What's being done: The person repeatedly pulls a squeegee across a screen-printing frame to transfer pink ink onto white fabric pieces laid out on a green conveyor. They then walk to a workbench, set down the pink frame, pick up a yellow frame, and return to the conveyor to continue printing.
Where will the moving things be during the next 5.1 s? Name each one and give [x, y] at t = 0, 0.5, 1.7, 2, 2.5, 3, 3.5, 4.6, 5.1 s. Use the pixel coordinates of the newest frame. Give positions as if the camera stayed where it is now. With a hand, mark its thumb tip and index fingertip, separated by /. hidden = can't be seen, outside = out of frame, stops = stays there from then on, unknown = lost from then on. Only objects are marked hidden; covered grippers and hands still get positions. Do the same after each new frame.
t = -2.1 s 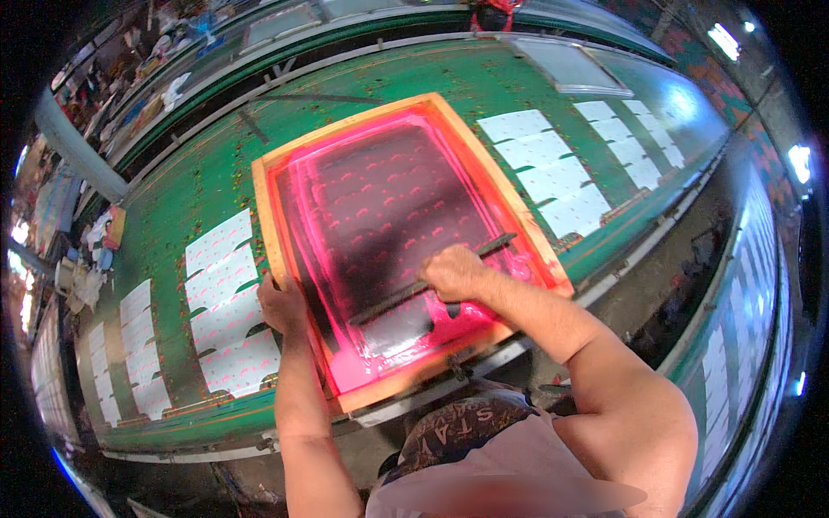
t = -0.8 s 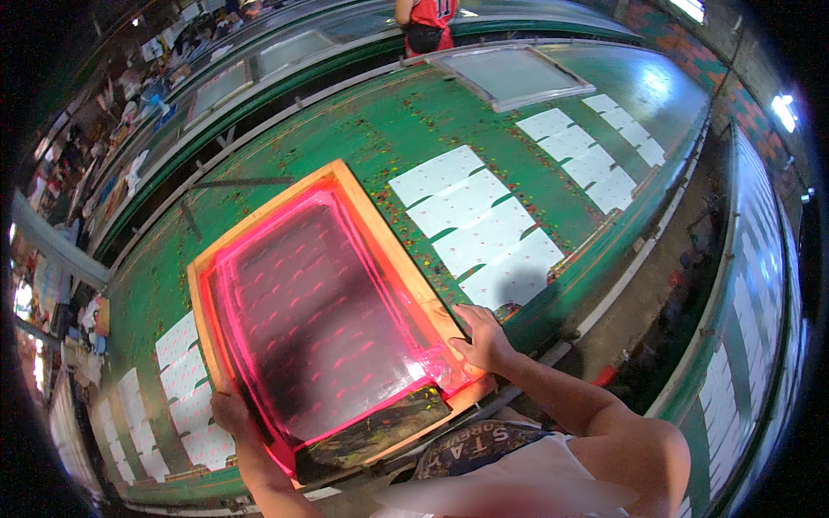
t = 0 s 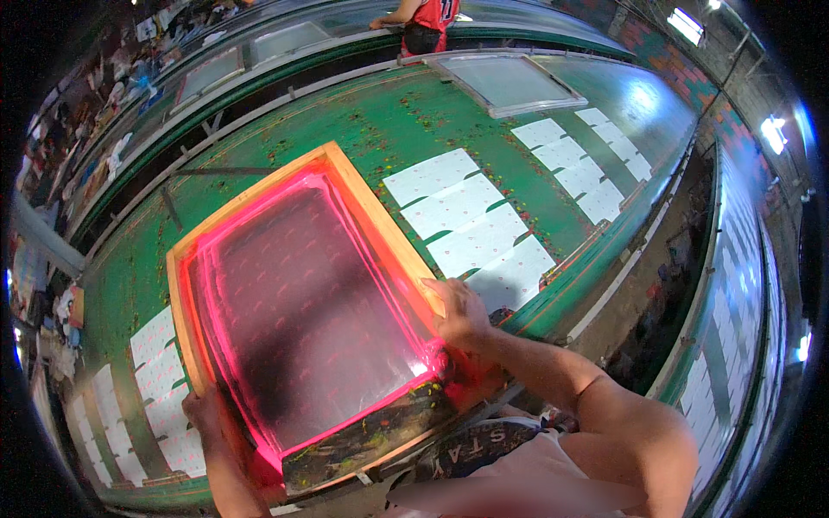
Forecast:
wooden screen-printing frame with pink ink: [311, 311] [398, 253] [467, 229] [471, 233] [466, 239] [466, 248] [467, 247] [453, 243] [455, 244]
dark paint-speckled squeegee: [369, 436] [473, 363] [533, 325] [536, 324] [537, 310] [539, 282] [524, 304] [408, 148] [412, 159]
left hand: [213, 380]/[207, 385] [273, 340]/[260, 345] [360, 307]/[344, 321] [370, 302]/[352, 314] [378, 302]/[358, 299] [378, 304]/[358, 307] [377, 304]/[353, 311] [383, 322]/[360, 327] [382, 322]/[359, 328]
right hand: [440, 309]/[429, 279] [519, 245]/[510, 218] [563, 231]/[557, 207] [567, 254]/[562, 230] [554, 310]/[540, 307] [545, 282]/[532, 277] [533, 301]/[513, 297] [407, 146]/[393, 140] [422, 159]/[407, 159]

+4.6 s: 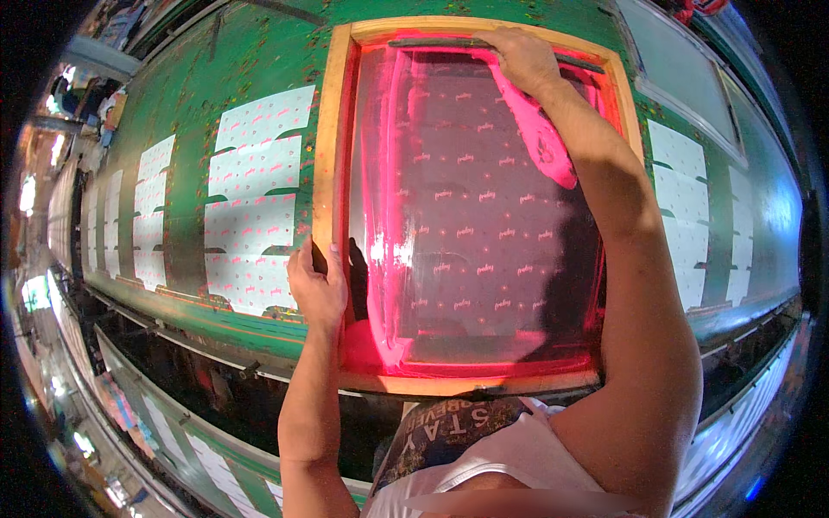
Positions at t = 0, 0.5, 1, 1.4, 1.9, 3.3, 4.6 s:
wooden screen-printing frame with pink ink: [477, 201] [479, 202] [480, 215] [481, 219] [480, 209] [481, 209] [501, 207]
dark paint-speckled squeegee: [499, 53] [499, 69] [503, 268] [496, 350] [510, 207] [499, 323] [478, 346]
left hand: [332, 246]/[311, 236] [331, 245]/[310, 236] [335, 232]/[316, 221] [342, 227]/[320, 215] [336, 235]/[313, 226] [342, 227]/[318, 217] [326, 221]/[305, 228]
right hand: [495, 50]/[479, 33] [508, 76]/[490, 65] [512, 280]/[495, 261] [492, 370]/[486, 348] [520, 223]/[511, 215] [502, 338]/[491, 321] [617, 302]/[630, 279]

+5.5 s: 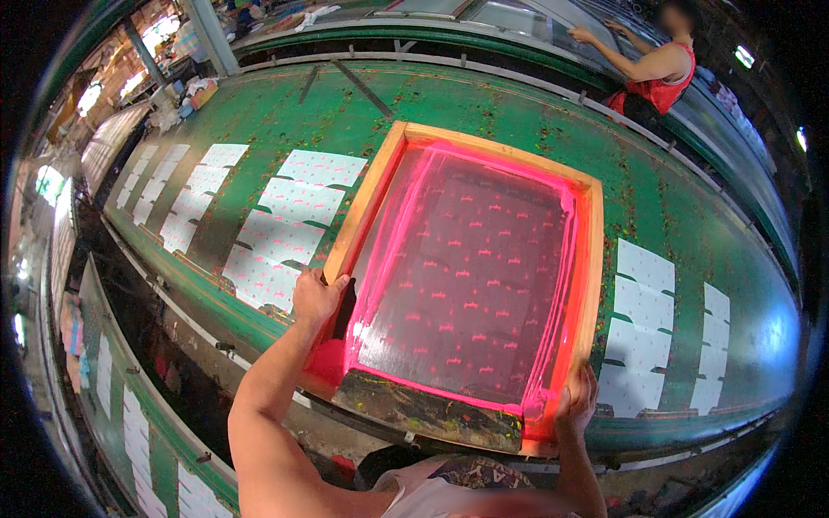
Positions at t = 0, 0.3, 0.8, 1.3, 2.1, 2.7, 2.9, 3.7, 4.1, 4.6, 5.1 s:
wooden screen-printing frame with pink ink: [466, 278] [466, 276] [479, 277] [562, 299] [619, 325] [624, 330] [614, 327] [616, 339] [610, 338] [612, 343] [616, 335]
dark paint-speckled squeegee: [427, 409] [429, 410] [431, 409] [516, 421] [592, 439] [599, 437] [603, 437] [631, 410] [622, 411] [605, 414] [639, 304]
left hand: [347, 279]/[327, 283] [348, 281]/[328, 283] [338, 276]/[323, 269] [399, 285]/[392, 280] [507, 331]/[491, 325] [526, 339]/[508, 332] [527, 340]/[507, 334] [540, 329]/[523, 316] [534, 324]/[511, 310] [535, 323]/[509, 310] [537, 328]/[516, 322]
right hand: [565, 388]/[584, 367] [574, 372]/[592, 354] [577, 358]/[591, 336] [635, 359]/[646, 338] [672, 380]/[683, 364] [672, 389]/[684, 371] [634, 444]/[638, 427] [639, 416]/[634, 401] [628, 415]/[623, 398] [614, 415]/[605, 402] [643, 306]/[634, 293]

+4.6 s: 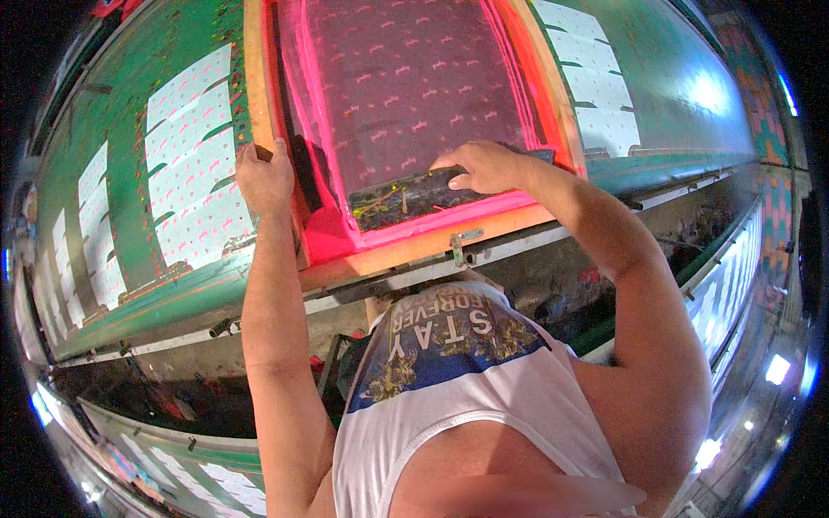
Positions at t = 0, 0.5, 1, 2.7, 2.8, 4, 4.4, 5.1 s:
wooden screen-printing frame with pink ink: [408, 104] [404, 93] [397, 88] [399, 91] [397, 92] [407, 96] [410, 83] [413, 84]
dark paint-speckled squeegee: [451, 189] [417, 44] outside outside outside [459, 199] [451, 216] [445, 226]
left hand: [278, 141]/[250, 146] [272, 145]/[256, 154] [272, 155]/[256, 162] [272, 152]/[250, 158] [273, 153]/[251, 159] [276, 138]/[252, 140] [264, 138]/[241, 148] [263, 151]/[243, 170]
right hand: [457, 186]/[433, 175] [417, 44]/[397, 37] outside outside outside [456, 220]/[443, 198] [468, 258]/[461, 225] [539, 130]/[556, 97]

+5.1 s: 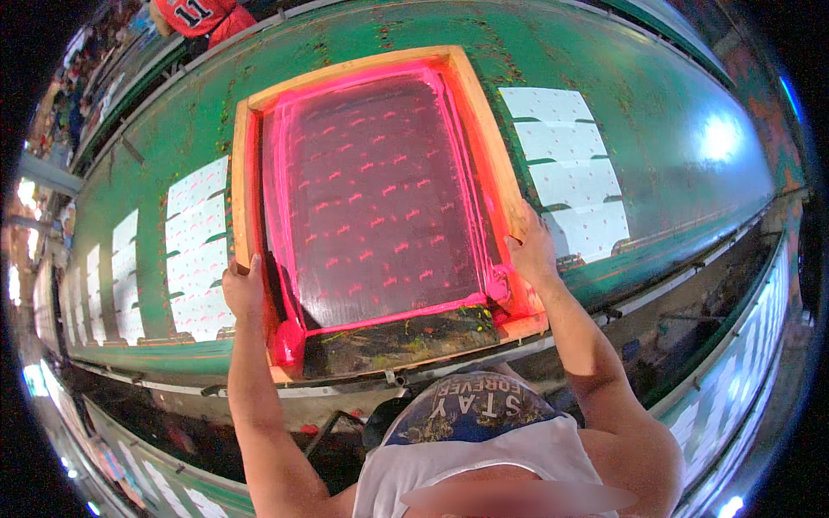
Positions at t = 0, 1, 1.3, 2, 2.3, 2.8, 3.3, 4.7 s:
wooden screen-printing frame with pink ink: [376, 205] [485, 172] [535, 167] [549, 171] [556, 171] [557, 168] [560, 168] [551, 164]
dark paint-speckled squeegee: [402, 341] [509, 312] [567, 297] [579, 295] [581, 290] [594, 270] [594, 255] [565, 162]
left hand: [255, 257]/[241, 268] [331, 235]/[317, 252] [406, 228]/[390, 244] [446, 226]/[424, 236] [448, 223]/[414, 220] [467, 210]/[444, 210] [474, 202]/[450, 198] [455, 208]/[443, 210]
right hand: [507, 241]/[526, 202] [596, 200]/[601, 170] [631, 201]/[637, 175] [638, 206]/[643, 180] [640, 223]/[644, 199] [612, 282]/[598, 268] [607, 263]/[593, 250] [575, 169]/[559, 159]

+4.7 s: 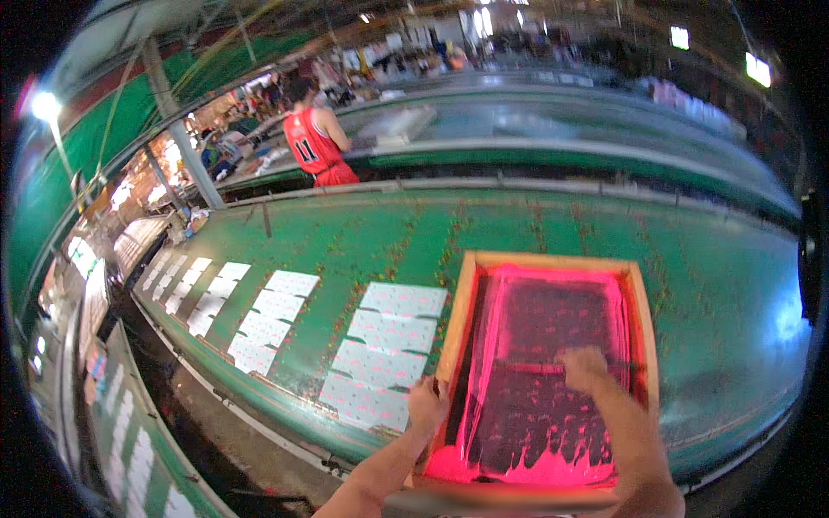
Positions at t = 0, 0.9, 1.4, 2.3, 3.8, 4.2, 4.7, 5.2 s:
wooden screen-printing frame with pink ink: [547, 369] [540, 374] [548, 373] [537, 384] [542, 364] [549, 352] [466, 348] [352, 351]
dark paint-speckled squeegee: [565, 369] [561, 464] [565, 430] [565, 305] [537, 461] [545, 467] [474, 464] [369, 459]
left hand: [443, 383]/[436, 381] [468, 375]/[454, 370] [454, 384]/[444, 380] [440, 388]/[417, 381] [442, 374]/[428, 364] [453, 369]/[436, 338] [361, 353]/[353, 332] [287, 353]/[285, 341]
right hand: [569, 376]/[559, 365] [556, 470]/[552, 454] [572, 427]/[563, 419] [565, 306]/[556, 298] [638, 439]/[644, 433] [653, 419]/[647, 418] [669, 434]/[662, 396] [530, 452]/[550, 408]

